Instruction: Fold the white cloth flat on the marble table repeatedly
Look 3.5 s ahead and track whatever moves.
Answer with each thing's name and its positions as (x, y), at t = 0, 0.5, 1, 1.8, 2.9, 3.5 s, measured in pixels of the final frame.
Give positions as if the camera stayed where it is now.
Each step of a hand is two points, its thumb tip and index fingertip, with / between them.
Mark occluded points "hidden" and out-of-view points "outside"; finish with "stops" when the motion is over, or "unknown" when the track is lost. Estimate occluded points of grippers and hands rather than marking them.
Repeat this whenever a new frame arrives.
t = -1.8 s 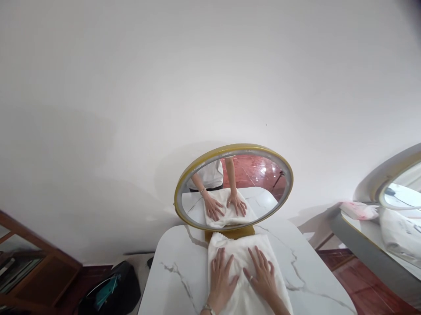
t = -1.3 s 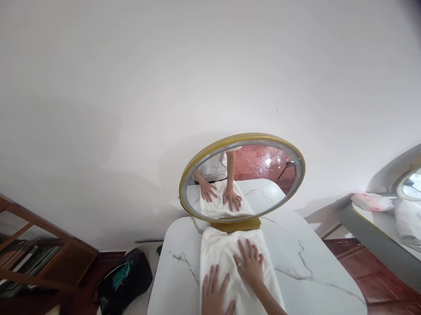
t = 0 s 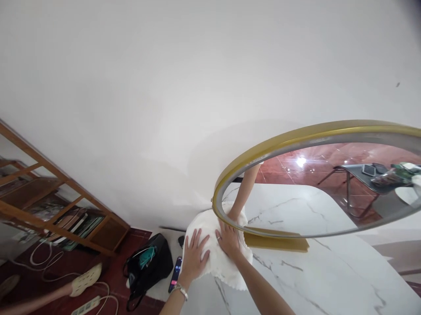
white cloth: (216, 245) (211, 281) (215, 282) (214, 260) (246, 303) (254, 295)
left hand: (206, 250)/(209, 236) (202, 292)/(204, 271) (203, 271)/(203, 253) (206, 252)/(203, 237) (229, 298)/(227, 286) (228, 280)/(230, 278)
right hand: (218, 231)/(219, 219) (213, 260)/(212, 243) (219, 266)/(215, 250) (217, 244)/(215, 231) (256, 302)/(248, 284) (289, 302)/(274, 287)

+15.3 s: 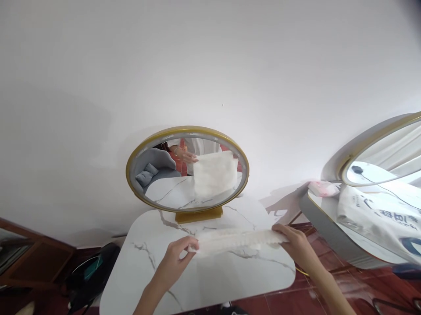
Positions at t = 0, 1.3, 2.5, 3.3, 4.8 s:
white cloth: (237, 242) (251, 239) (255, 249) (251, 237) (241, 256)
left hand: (194, 247)/(197, 252) (236, 223)/(234, 211) (244, 235)/(245, 223) (256, 263)/(256, 244) (227, 277)/(229, 256)
right hand: (279, 236)/(271, 233) (253, 222)/(253, 211) (251, 230)/(249, 220) (249, 216)/(246, 208) (241, 245)/(244, 231)

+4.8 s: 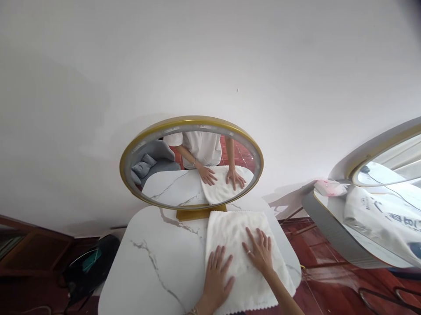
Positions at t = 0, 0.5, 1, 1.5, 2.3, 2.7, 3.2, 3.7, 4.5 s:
white cloth: (245, 255) (204, 262) (204, 263) (213, 254) (160, 272) (152, 259) (155, 237) (153, 242) (153, 271)
left hand: (231, 277)/(233, 257) (190, 283)/(193, 263) (190, 281)/(195, 261) (198, 279)/(202, 260) (146, 293)/(150, 274) (140, 268)/(143, 251) (144, 236)/(146, 225) (147, 230)/(147, 218) (133, 295)/(136, 274)
right hand: (245, 243)/(248, 229) (208, 243)/(209, 228) (211, 241)/(210, 228) (217, 241)/(216, 228) (179, 254)/(167, 242) (159, 241)/(158, 228) (160, 217)/(162, 210) (159, 225)/(161, 214) (161, 253)/(161, 239)

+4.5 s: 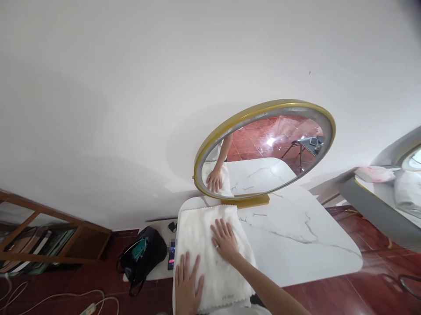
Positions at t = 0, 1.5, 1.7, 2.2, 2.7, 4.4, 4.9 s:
white cloth: (212, 254) (255, 246) (256, 246) (256, 247) (249, 241) (217, 182) (221, 167)
left hand: (198, 274)/(199, 256) (234, 243)/(234, 238) (227, 222)/(224, 217) (231, 219)/(226, 224) (213, 232)/(210, 227) (211, 188)/(210, 186) (209, 168)/(202, 164)
right hand: (214, 238)/(211, 225) (264, 228)/(259, 221) (278, 219)/(281, 211) (269, 220)/(269, 223) (265, 213)/(262, 216) (234, 187)/(238, 186) unknown

